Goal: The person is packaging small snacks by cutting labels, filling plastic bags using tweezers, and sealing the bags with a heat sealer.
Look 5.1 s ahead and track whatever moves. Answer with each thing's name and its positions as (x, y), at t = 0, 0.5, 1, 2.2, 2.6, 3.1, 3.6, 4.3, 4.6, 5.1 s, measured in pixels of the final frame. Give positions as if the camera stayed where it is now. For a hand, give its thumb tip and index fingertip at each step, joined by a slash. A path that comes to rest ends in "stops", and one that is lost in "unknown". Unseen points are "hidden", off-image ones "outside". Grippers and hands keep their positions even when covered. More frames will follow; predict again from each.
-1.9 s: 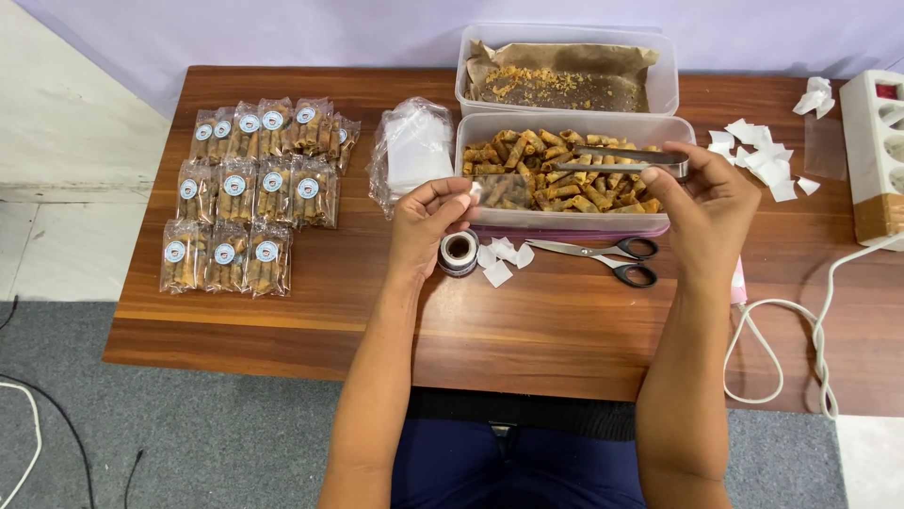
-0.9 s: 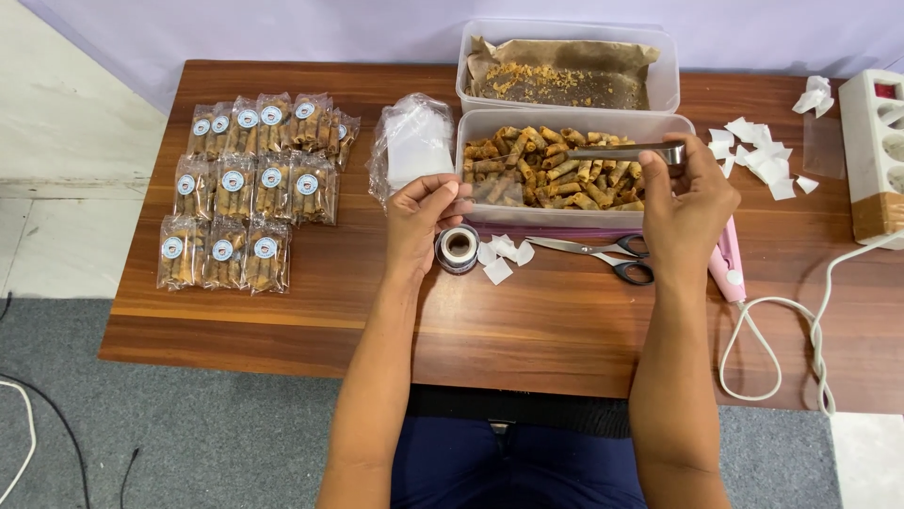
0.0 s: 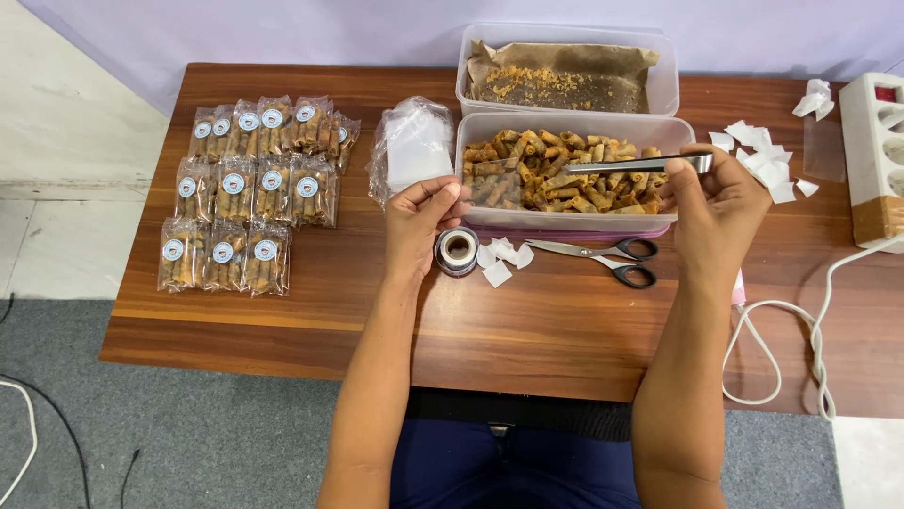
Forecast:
metal tongs: (637, 165) (630, 168) (637, 171) (627, 168) (624, 169) (621, 168) (623, 170) (620, 176) (627, 175) (634, 173)
right hand: (673, 160)/(677, 152) (663, 166)/(668, 151) (674, 165)/(673, 160) (669, 163)/(669, 161) (667, 164)/(666, 162) (660, 164)/(663, 158) (655, 165)/(656, 161) (656, 169)/(656, 165) (664, 169)/(666, 163) (679, 166)/(679, 161)

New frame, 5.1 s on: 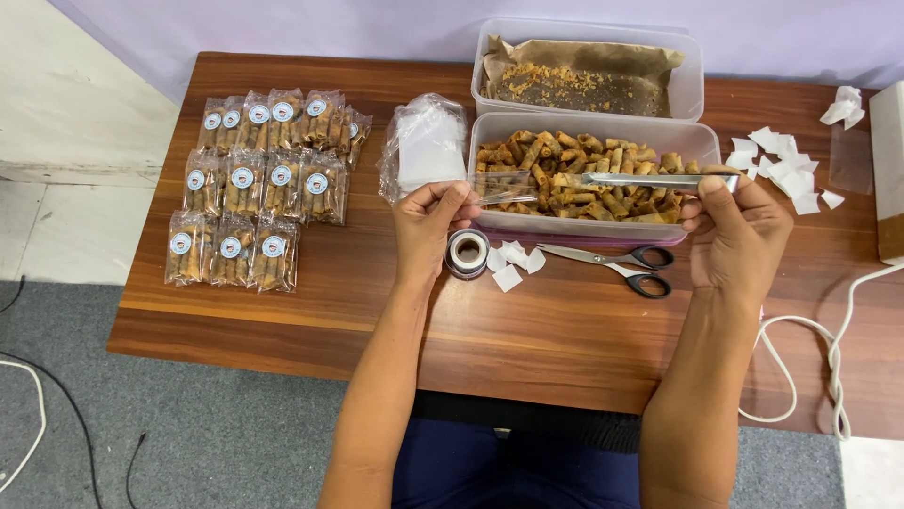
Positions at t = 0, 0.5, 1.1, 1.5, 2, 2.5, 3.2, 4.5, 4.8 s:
metal tongs: (655, 181) (645, 183) (635, 186) (628, 187) (622, 189) (589, 200) (589, 197) (692, 174) (668, 181)
small clear plastic bag: (500, 189) (502, 194) (508, 196) (513, 197) (511, 195) (527, 208) (521, 202) stops
small fried spring roll: (566, 180) (556, 186) (552, 190) (543, 195) (536, 197) (508, 215) (503, 217) (495, 211) (496, 210)
left hand: (462, 188)/(467, 185) (469, 190)/(471, 190) (475, 194)/(476, 191) (485, 201)/(487, 189) (479, 200)/(480, 185) (499, 212)/(495, 192) (497, 211)/(492, 198) (486, 205)/(483, 193) (485, 205)/(483, 193)
right hand: (704, 176)/(704, 170) (691, 179)/(691, 174) (679, 178)/(680, 179) (669, 179)/(671, 173) (663, 180)/(663, 178) (630, 187)/(635, 175) (626, 185)/(634, 167) (727, 174)/(734, 169) (698, 176)/(701, 173)

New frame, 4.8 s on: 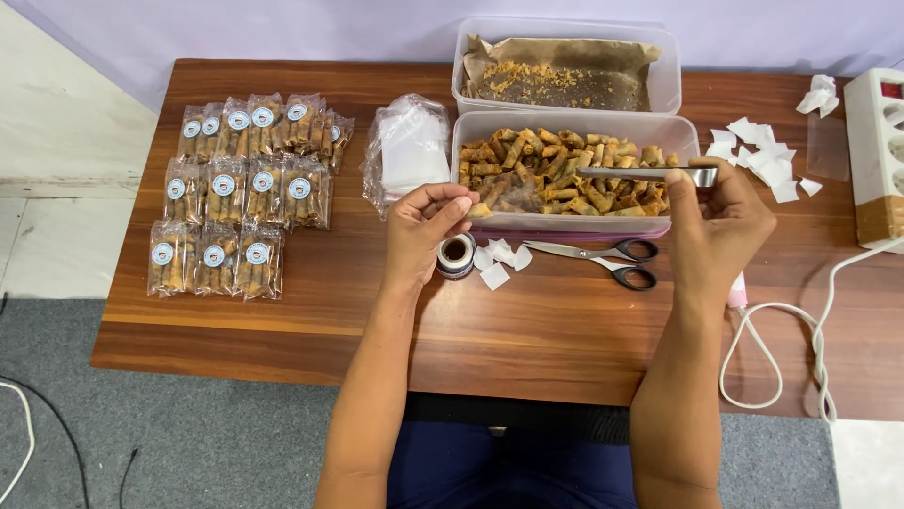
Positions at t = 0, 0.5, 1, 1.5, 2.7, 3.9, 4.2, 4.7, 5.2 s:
metal tongs: (647, 174) (641, 156) (639, 166) (640, 164) (619, 172) (621, 169) (598, 172) (554, 185) (563, 185)
small fried spring roll: hidden hidden hidden hidden (549, 181) (538, 175) (513, 178) (476, 192) (479, 195)
right hand: (675, 168)/(678, 166) (668, 158)/(678, 148) (675, 164)/(678, 158) (672, 163)/(677, 154) (649, 168)/(651, 156) (665, 166)/(665, 163) (637, 168)/(638, 164) (594, 180)/(601, 170) (604, 179)/(611, 166)

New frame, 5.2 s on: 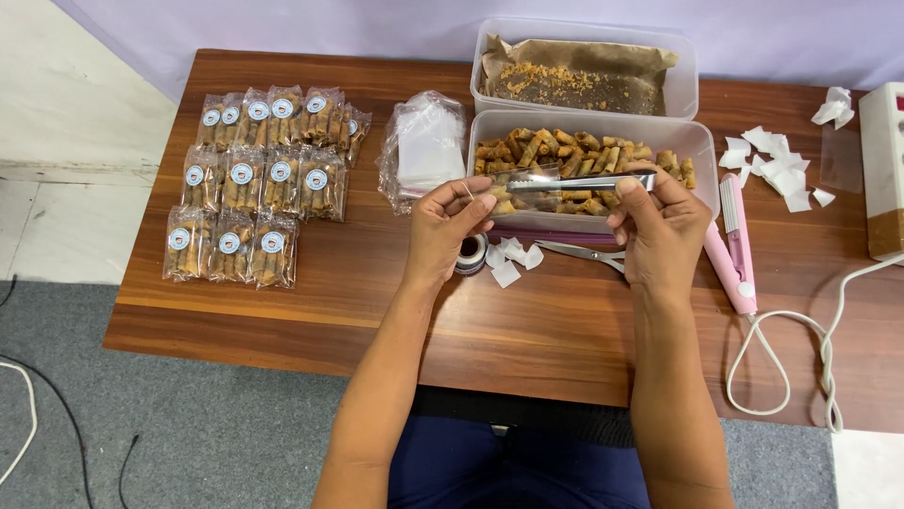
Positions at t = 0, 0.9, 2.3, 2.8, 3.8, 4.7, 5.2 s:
metal tongs: (581, 184) (714, 166) (719, 175) (680, 161) (639, 158) (602, 176) (593, 175)
small clear plastic bag: (523, 191) (513, 180) (511, 180) (511, 179) (513, 175) (507, 183) (505, 184)
small fried spring roll: hidden hidden (636, 179) (593, 159) (556, 150) (514, 180) (509, 177)
left hand: (496, 198)/(488, 179) (478, 194)/(474, 176) stops
right hand: (621, 178)/(629, 166) (749, 169)/(750, 168) (755, 173)/(757, 170) (727, 162)/(727, 161) (682, 165)/(681, 164) (645, 175)/(649, 164) (636, 177)/(637, 170)

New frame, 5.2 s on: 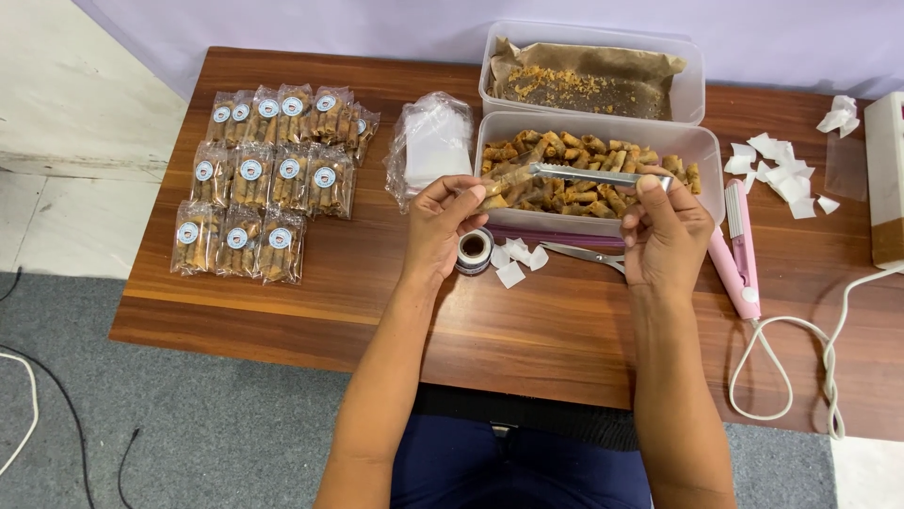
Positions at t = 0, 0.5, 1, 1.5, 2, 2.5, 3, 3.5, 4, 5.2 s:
metal tongs: (600, 177) (603, 184) (606, 174) (592, 178) (590, 183) (589, 186) (597, 184) (668, 166) (639, 179) (681, 146)
small fried spring roll: (517, 177) (518, 188) (522, 170) (508, 176) (502, 182) (499, 184) (492, 184) (486, 175) stops
right hand: (643, 179)/(644, 172) (643, 179)/(649, 172) (648, 178)/(646, 172) (635, 180)/(636, 174) (631, 184)/(635, 176) (626, 183)/(634, 172) (638, 182)/(648, 170) (687, 172)/(709, 159) (620, 208)/(660, 189) (707, 147)/(720, 132)

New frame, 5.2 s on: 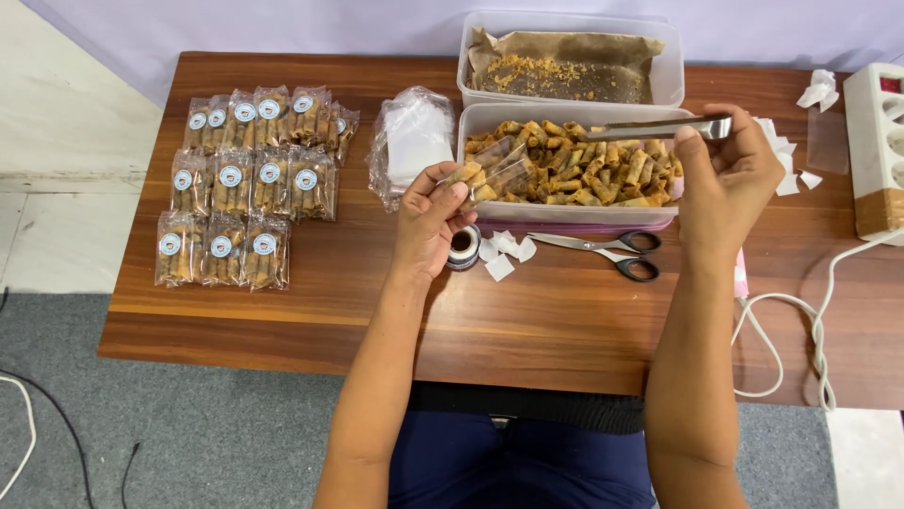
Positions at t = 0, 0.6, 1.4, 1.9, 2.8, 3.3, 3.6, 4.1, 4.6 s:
metal tongs: (658, 130) (662, 139) (683, 139) (637, 152) (661, 150) (642, 136) (646, 131) (531, 169) (541, 157)
small clear plastic bag: (496, 171) (498, 175) (498, 176) (504, 181) (495, 171) (478, 165) (474, 162) (470, 157) (466, 157)
small fried spring roll: (483, 194) (485, 194) (485, 198) (487, 204) (481, 194) (466, 187) (461, 183) (457, 180) (453, 179)
small fried spring roll: (476, 181) (480, 183) (479, 186) (484, 189) (477, 180) (461, 173) (456, 170) (452, 167) (449, 167)
small fried spring roll: (466, 171) (471, 173) (472, 174) (477, 177) (470, 170) (455, 162) (450, 159) (446, 156) (442, 157)
small fried spring roll: hidden hidden (607, 139) (554, 161) (586, 160) hidden hidden hidden hidden
left hand: (465, 190)/(456, 169) (470, 191)/(460, 170) (470, 192)/(464, 167) (474, 194)/(471, 169) (468, 187)/(460, 157) (450, 181)/(442, 155) (444, 175)/(438, 159) (438, 175)/(432, 157) (436, 173)/(429, 157)
right hand: (684, 130)/(696, 113) (688, 131)/(690, 137) (722, 127)/(722, 143) (682, 139)/(678, 138) (702, 142)/(702, 144) (665, 137)/(677, 124) (657, 133)/(668, 122) (533, 179)/(542, 151) (558, 161)/(570, 137)

